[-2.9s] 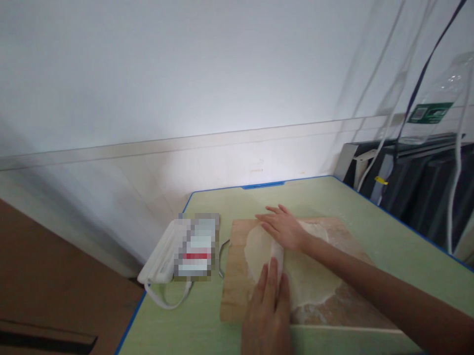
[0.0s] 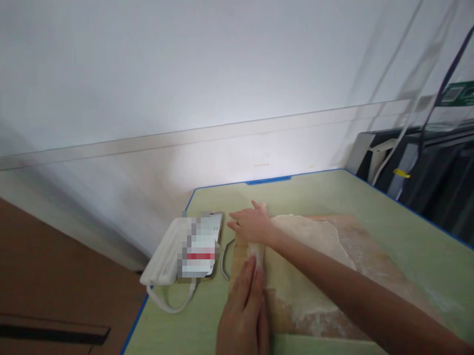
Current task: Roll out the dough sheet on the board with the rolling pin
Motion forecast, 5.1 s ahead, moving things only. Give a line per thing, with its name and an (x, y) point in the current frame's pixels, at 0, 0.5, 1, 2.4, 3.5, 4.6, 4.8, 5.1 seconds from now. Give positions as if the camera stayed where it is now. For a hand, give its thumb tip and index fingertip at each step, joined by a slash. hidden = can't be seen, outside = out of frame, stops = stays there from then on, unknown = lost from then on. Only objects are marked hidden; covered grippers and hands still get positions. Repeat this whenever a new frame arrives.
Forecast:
wooden rolling pin: (256, 253) (264, 256) (267, 256) (256, 259) (270, 263) (316, 266) stops
left hand: (255, 302)/(263, 267) (269, 314)/(283, 279) (270, 308)/(282, 278) (268, 313)/(277, 286) (270, 322)/(278, 291) (294, 228)/(294, 214) (307, 223)/(299, 207) (305, 218)/(293, 212)
right hand: (230, 222)/(231, 221) (241, 225)/(238, 222) (249, 221)/(243, 211) (221, 229)/(223, 221) (261, 229)/(257, 233) (342, 309)/(330, 271) stops

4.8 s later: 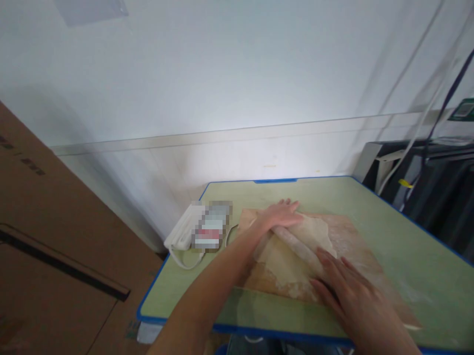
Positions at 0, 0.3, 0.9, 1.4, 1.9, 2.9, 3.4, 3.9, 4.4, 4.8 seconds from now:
wooden rolling pin: (302, 251) (302, 251) (298, 261) (288, 269) (297, 255) (288, 262) (279, 269) (290, 260) (285, 266) (274, 275)
left hand: (301, 217)/(297, 204) (300, 213)/(291, 208) (290, 223)/(285, 209) (270, 233)/(272, 219) (292, 219)/(281, 205) (281, 228)/(277, 214) (265, 236)/(266, 220) (281, 226)/(279, 210) (273, 229)/(274, 219) (252, 246)/(256, 226)
right hand: (313, 282)/(312, 257) (314, 281)/(311, 256) (307, 289)/(306, 261) (305, 301)/(299, 269) (311, 279)/(310, 256) (311, 291)/(298, 264) (308, 297)/(291, 271) (307, 283)/(299, 261) (303, 294)/(293, 267) (300, 312)/(286, 279)

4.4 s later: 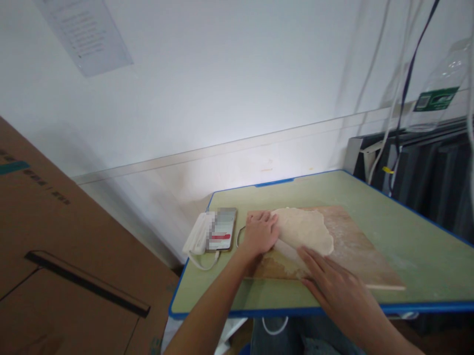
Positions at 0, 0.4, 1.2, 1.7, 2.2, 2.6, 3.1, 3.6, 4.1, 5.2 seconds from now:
wooden rolling pin: (291, 254) (282, 263) (294, 254) (292, 254) (287, 261) (285, 263) (288, 264) (289, 262) (287, 256) (290, 252)
left hand: (277, 225)/(277, 217) (261, 241)/(262, 224) (282, 224)/(280, 212) (281, 223)/(281, 216) (267, 234)/(272, 223) (264, 238)/(266, 220) (269, 233)/(271, 223) (271, 229)/(275, 224) (276, 222)/(278, 218) (286, 220)/(285, 214)
right hand: (307, 273)/(297, 253) (306, 288)/(292, 264) (307, 277)/(299, 254) (308, 278)/(298, 255) (307, 287)/(295, 263) (305, 290)/(293, 267) (305, 292)/(295, 266) (306, 288)/(296, 263) (303, 278)/(291, 254) (302, 277)/(291, 252)

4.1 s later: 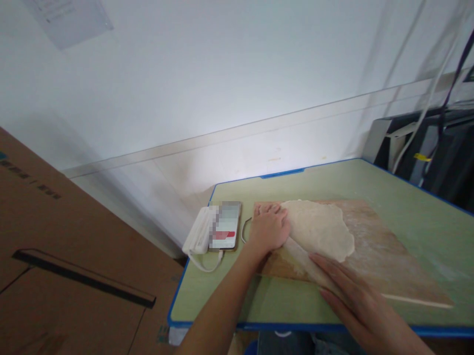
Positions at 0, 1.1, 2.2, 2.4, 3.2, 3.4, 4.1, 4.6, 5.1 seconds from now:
wooden rolling pin: (302, 258) (306, 254) (306, 254) (306, 254) (306, 248) (312, 235) (311, 218) (314, 224) (317, 225)
left hand: (287, 218)/(288, 214) (298, 215)/(297, 208) (300, 214)/(299, 209) (297, 211)/(298, 210) (285, 209)/(289, 208) (286, 211)/(287, 214) (280, 208)/(277, 212) (306, 229)/(293, 235) (322, 242)/(301, 235)

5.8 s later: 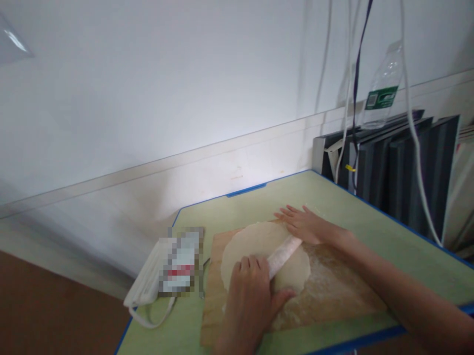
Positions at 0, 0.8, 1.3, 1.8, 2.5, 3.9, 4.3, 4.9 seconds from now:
wooden rolling pin: (280, 257) (302, 279) (308, 288) (301, 283) (308, 300) (283, 274) stops
right hand: (286, 225)/(274, 217) (305, 240)/(292, 223) (316, 247)/(301, 225) (297, 240)/(288, 226) (322, 264)/(303, 241) (275, 238)/(269, 224) (281, 243)/(274, 228) (282, 242)/(274, 228)

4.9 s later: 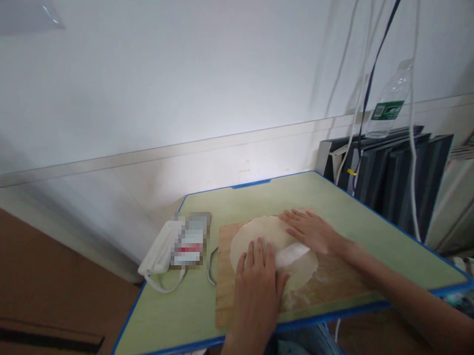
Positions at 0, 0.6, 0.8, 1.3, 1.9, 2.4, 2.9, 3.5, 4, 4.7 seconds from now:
wooden rolling pin: (287, 255) (273, 238) (276, 242) (281, 258) (281, 253) (280, 264) (286, 296) (278, 258) (282, 284) (286, 290)
left hand: (281, 270)/(271, 245) (256, 222)/(248, 213) (261, 229)/(253, 217) (271, 258)/(261, 235) (270, 248)/(260, 232) (270, 257)/(260, 240) (278, 311)/(261, 273) (265, 243)/(253, 234) (271, 285)/(254, 256) (277, 303)/(266, 271)
right hand: (285, 229)/(277, 217) (273, 214)/(272, 206) (276, 219)/(273, 210) (288, 244)/(277, 230) (284, 239)/(276, 222) (291, 254)/(279, 237) (307, 294)/(287, 266) (279, 241)/(272, 228) (296, 280)/(281, 254) (294, 293)/(278, 263)

